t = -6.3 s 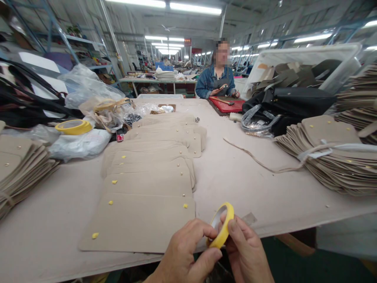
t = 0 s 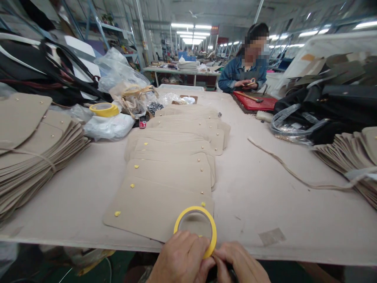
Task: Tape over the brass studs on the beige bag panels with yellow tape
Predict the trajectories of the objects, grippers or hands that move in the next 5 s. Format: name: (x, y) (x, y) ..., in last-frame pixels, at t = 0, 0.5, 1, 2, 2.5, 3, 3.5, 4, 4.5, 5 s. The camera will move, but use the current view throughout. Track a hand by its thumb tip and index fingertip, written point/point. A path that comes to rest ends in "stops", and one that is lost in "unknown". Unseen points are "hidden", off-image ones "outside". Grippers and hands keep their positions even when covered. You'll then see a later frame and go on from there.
yellow tape roll: (195, 232) (165, 250) (165, 253) (167, 187) (168, 186) (166, 188) (164, 184) (171, 192) (170, 194) (176, 183)
left hand: (215, 258)/(208, 253) (180, 273)/(182, 276) (177, 267)/(178, 282) (177, 200)/(181, 198) (177, 201)/(180, 200) (177, 200)/(181, 197) (170, 197)/(178, 196) (181, 205)/(184, 186) (181, 204)/(187, 207) (186, 194)/(190, 200)

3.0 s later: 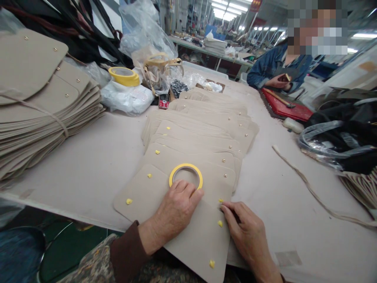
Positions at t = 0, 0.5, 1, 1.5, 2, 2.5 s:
yellow tape roll: (186, 182) (188, 179) (198, 192) (197, 195) (203, 182) (196, 184)
left hand: (196, 197)/(200, 195) (195, 197)/(203, 197) (209, 209)/(215, 190) (210, 210)/(215, 213) (216, 199)/(217, 205) (207, 199)/(209, 201)
right hand: (226, 209)/(223, 208) (221, 199)/(220, 205) (222, 213)/(217, 205) (225, 214)/(216, 215) (233, 185)/(228, 188) (227, 180)/(225, 183)

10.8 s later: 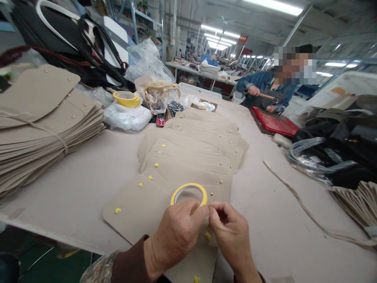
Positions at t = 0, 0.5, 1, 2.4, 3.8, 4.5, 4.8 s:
left hand: (201, 215)/(204, 222) (199, 212)/(199, 215) (198, 213)/(199, 215) (206, 221)/(211, 217) (202, 210)/(202, 215) stops
right hand: (212, 207)/(209, 212) (213, 194)/(211, 199) (214, 193)/(217, 193) (216, 220)/(210, 223) (225, 208)/(224, 212) (218, 212)/(219, 209) (222, 216)/(220, 218)

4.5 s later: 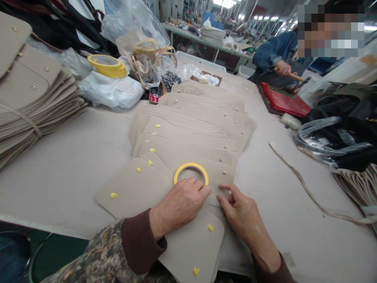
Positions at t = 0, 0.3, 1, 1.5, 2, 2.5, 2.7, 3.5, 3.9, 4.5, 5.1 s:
yellow tape roll: (191, 181) (191, 180) (198, 179) (200, 180) (198, 179) (193, 171) (192, 172) (191, 175) (193, 171) (200, 178) (198, 176)
left hand: (203, 195)/(203, 199) (204, 195)/(203, 198) (209, 197)/(222, 182) (212, 200)/(217, 197) (213, 194)/(212, 200) (205, 187)/(205, 190) (203, 186)/(204, 189) (200, 188)/(203, 193) (204, 185)/(206, 188) (213, 196)/(220, 184) (209, 190)/(208, 196)
right hand: (220, 196)/(220, 193) (224, 201)/(222, 203) (225, 200)/(221, 195) (222, 200)/(215, 203) (221, 190)/(218, 195) (226, 178)/(223, 182) (224, 178)/(222, 182) (223, 178)/(221, 181) (221, 195)/(220, 199) (222, 196)/(215, 198) (227, 184)/(224, 188)

